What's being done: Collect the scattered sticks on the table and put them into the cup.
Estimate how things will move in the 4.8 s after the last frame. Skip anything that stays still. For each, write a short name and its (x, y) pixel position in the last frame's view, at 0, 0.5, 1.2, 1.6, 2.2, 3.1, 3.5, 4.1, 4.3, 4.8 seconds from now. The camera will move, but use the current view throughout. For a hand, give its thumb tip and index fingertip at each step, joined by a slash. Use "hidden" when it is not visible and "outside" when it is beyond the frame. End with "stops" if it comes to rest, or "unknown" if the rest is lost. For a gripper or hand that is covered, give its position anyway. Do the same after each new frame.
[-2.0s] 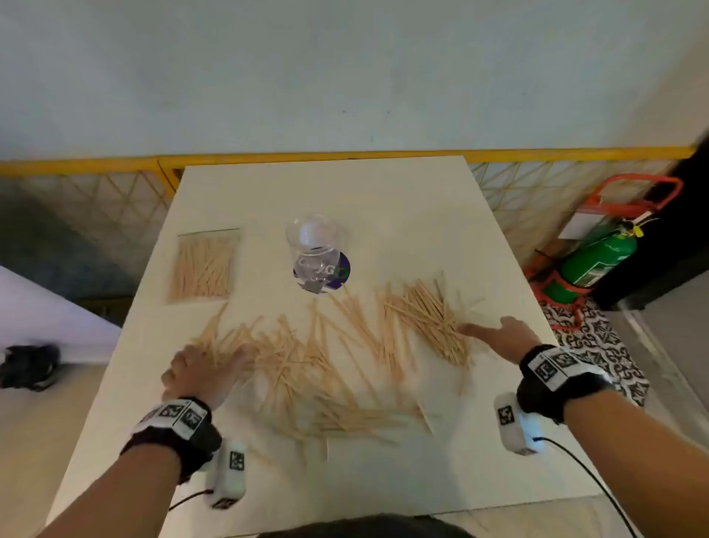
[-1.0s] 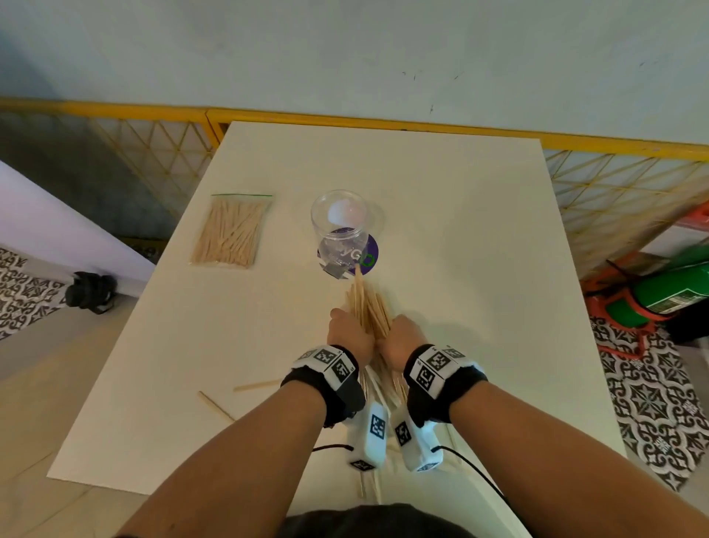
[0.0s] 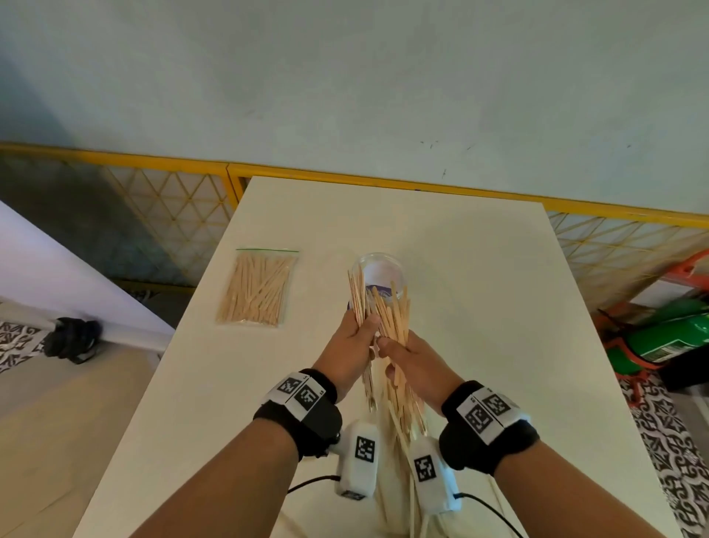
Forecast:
large bunch of wooden sticks: (393, 331) (420, 286) (411, 228) (412, 240) (393, 252) (381, 282) stops
small bunch of wooden sticks: (361, 316) (316, 266) (365, 208) (369, 227) (373, 239) (372, 275) hidden hidden hidden hidden
handful of wooden sticks: (403, 466) (403, 466) (403, 466) (403, 466) (403, 466) (403, 466) (403, 466) (411, 463) (410, 454) (403, 433)
left hand: (375, 316)/(384, 317) (324, 246)/(330, 256) (379, 205)/(378, 206) (379, 235)/(380, 222) (372, 241)/(375, 250) (381, 254)/(371, 259) (368, 285)/(355, 277) (420, 392)/(402, 365) (411, 394)/(397, 381) (399, 369)/(382, 356)
right hand: (379, 338)/(371, 342) (398, 276)/(403, 291) (396, 218)/(394, 214) (398, 233)/(398, 223) (384, 257)/(380, 250) (386, 257)/(391, 251) (432, 323)/(440, 314) (398, 489)/(454, 451) (398, 481)/(425, 453) (402, 442)/(417, 396)

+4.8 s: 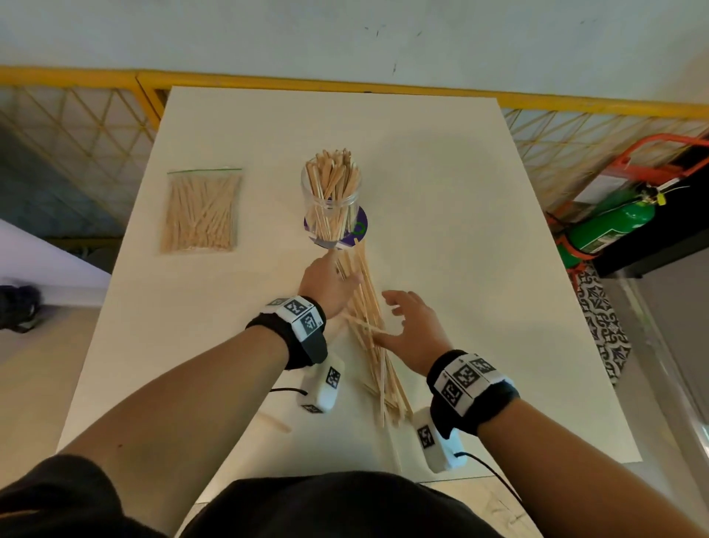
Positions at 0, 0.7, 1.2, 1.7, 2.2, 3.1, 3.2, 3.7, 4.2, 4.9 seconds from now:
handful of wooden sticks: (370, 327) (375, 315) (375, 316) (380, 316) (378, 311) (369, 276) (368, 269) (376, 278) (418, 263) (481, 284)
few thin wooden sticks: (295, 342) (295, 342) (295, 342) (295, 342) (295, 342) (295, 342) (295, 342) (267, 379) (306, 341) (400, 311)
left hand: (361, 271)/(343, 263) (349, 297)/(374, 279) (352, 309)/(371, 263) (365, 332)/(371, 277) (351, 302)/(355, 299) (324, 285)/(328, 243) (304, 299)/(301, 253) (247, 421)/(255, 389) (300, 340)/(297, 331) (372, 305)/(364, 298)
right hand: (369, 334)/(381, 293) (385, 341)/(385, 321) (349, 346)/(399, 282) (385, 315)/(381, 304) (383, 303)/(383, 293) (355, 285)/(373, 283) (361, 281)/(386, 284) (366, 306)/(385, 316) (405, 293)/(423, 311) (481, 305)/(495, 329)

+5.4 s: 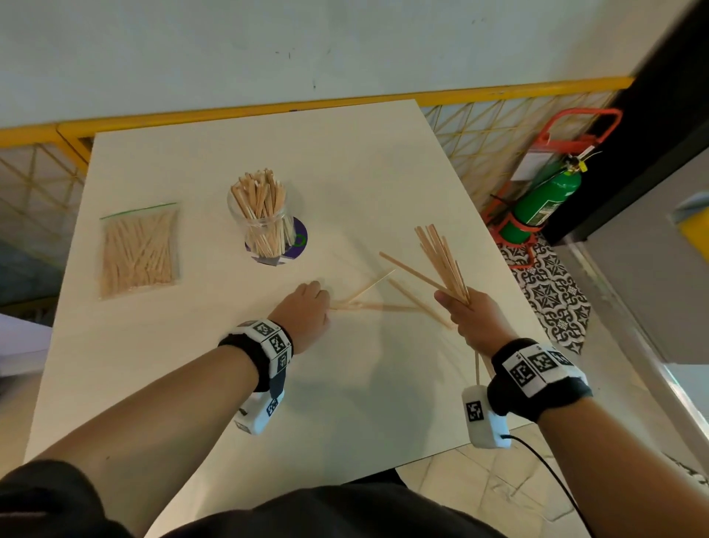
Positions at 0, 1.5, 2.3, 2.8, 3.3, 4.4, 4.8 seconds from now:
handful of wooden sticks: (450, 275) (474, 270) (463, 258) (437, 237) (371, 234) (316, 280) (309, 235)
few thin wooden sticks: (349, 302) (417, 291) (391, 256) (376, 226) (330, 210) (184, 218) (158, 187)
left hand: (323, 318)/(314, 322) (380, 301)/(391, 284) (374, 268)/(369, 275) (370, 237)/(382, 244) (342, 216)/(350, 224) (210, 213)/(220, 222) (190, 181)/(206, 186)
right hand: (436, 291)/(450, 310) (461, 285)/(479, 302) (451, 273)/(463, 288) (426, 254)/(441, 270) (362, 252)/(381, 269) (337, 285)/(339, 276) (312, 251)/(317, 251)

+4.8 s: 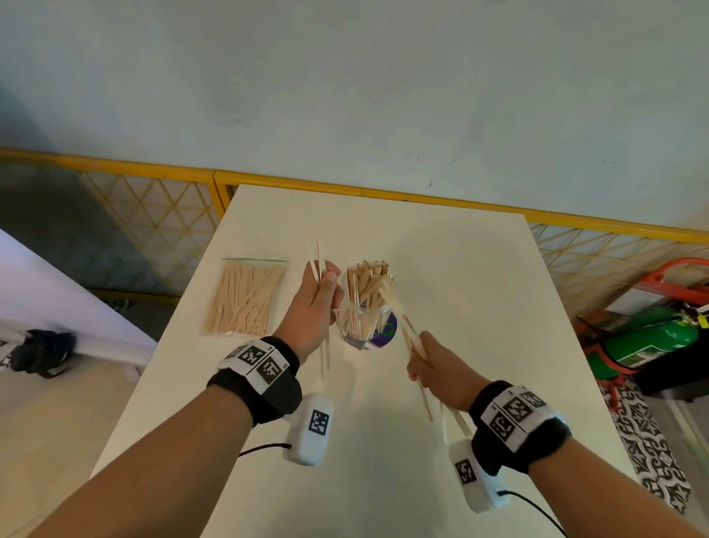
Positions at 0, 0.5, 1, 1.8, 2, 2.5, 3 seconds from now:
handful of wooden sticks: (414, 342) (422, 200) (395, 257) (388, 263) (384, 262) (383, 267) (380, 255)
few thin wooden sticks: (321, 288) (343, 210) (366, 249) (365, 255) hidden hidden hidden
left hand: (330, 270)/(341, 278) (351, 200)/(358, 200) (368, 256)/(371, 267) (369, 257)/(365, 287) (371, 258)/(376, 269) (362, 256)/(374, 258) (402, 248)/(380, 254)
right hand: (412, 359)/(418, 362) (404, 187)/(404, 195) (378, 260)/(374, 267) (373, 267)/(370, 275) (370, 270)/(366, 266) (375, 257)/(369, 268) (370, 270)/(364, 269)

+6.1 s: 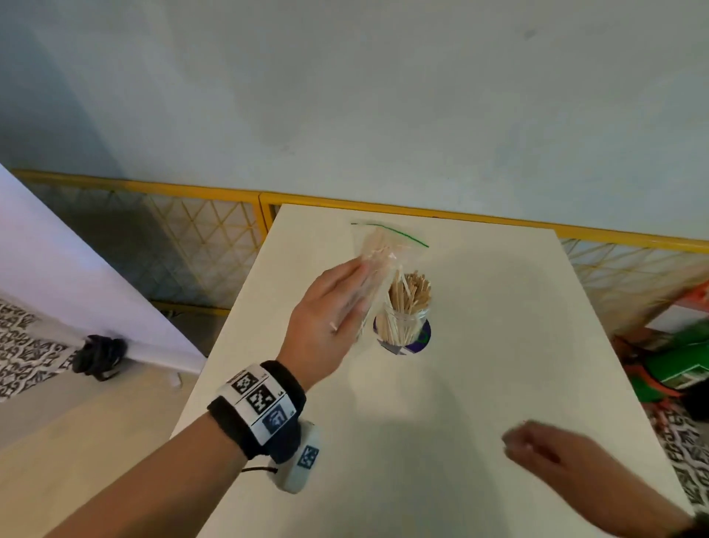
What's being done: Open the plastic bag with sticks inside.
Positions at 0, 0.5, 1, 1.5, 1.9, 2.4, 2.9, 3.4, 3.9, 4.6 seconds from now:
clear zip bag of wooden sticks: hidden (415, 349) (421, 343) (411, 402) (420, 387) (413, 371) (422, 382) (408, 381) (414, 376) (408, 352)

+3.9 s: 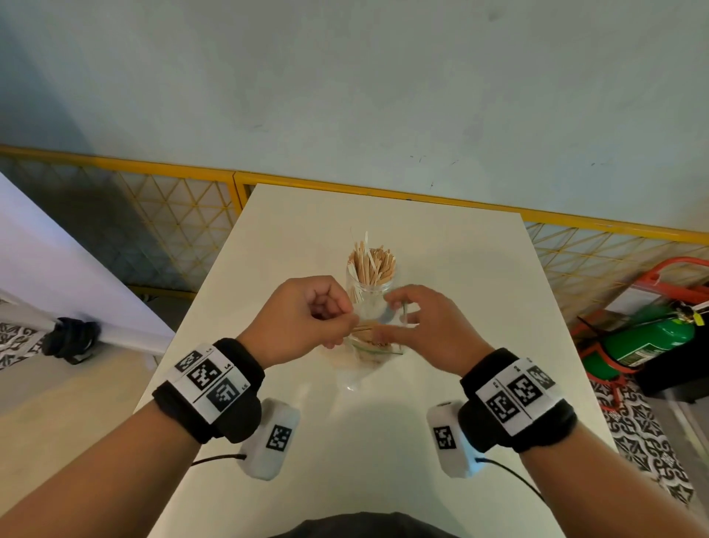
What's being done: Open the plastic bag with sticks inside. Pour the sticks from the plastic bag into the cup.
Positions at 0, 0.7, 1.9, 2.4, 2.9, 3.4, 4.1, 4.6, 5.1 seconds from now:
clear zip bag of wooden sticks: (370, 338) (361, 312) (337, 319) (352, 303) (356, 306) (356, 296) (346, 295) (346, 288) (344, 285)
thick bundle of flat wooden sticks: hidden (351, 325) (344, 303) (369, 272) (379, 263) (385, 242) (374, 243) (382, 219) (394, 194)
left hand: (353, 319)/(347, 316) (358, 357)/(348, 337) (366, 342)/(367, 312) (369, 320)/(377, 309) (373, 324)/(380, 319) (372, 316)/(378, 309) (362, 309)/(362, 305) (359, 302)/(363, 294) (357, 302)/(360, 299)
right hand: (375, 326)/(381, 297) (388, 342)/(367, 265) (334, 304)/(333, 292) (365, 257)/(368, 245) (364, 243)/(368, 243) (376, 207)/(381, 221) (357, 215)/(352, 230) (363, 194)/(353, 205) (387, 152)/(379, 167)

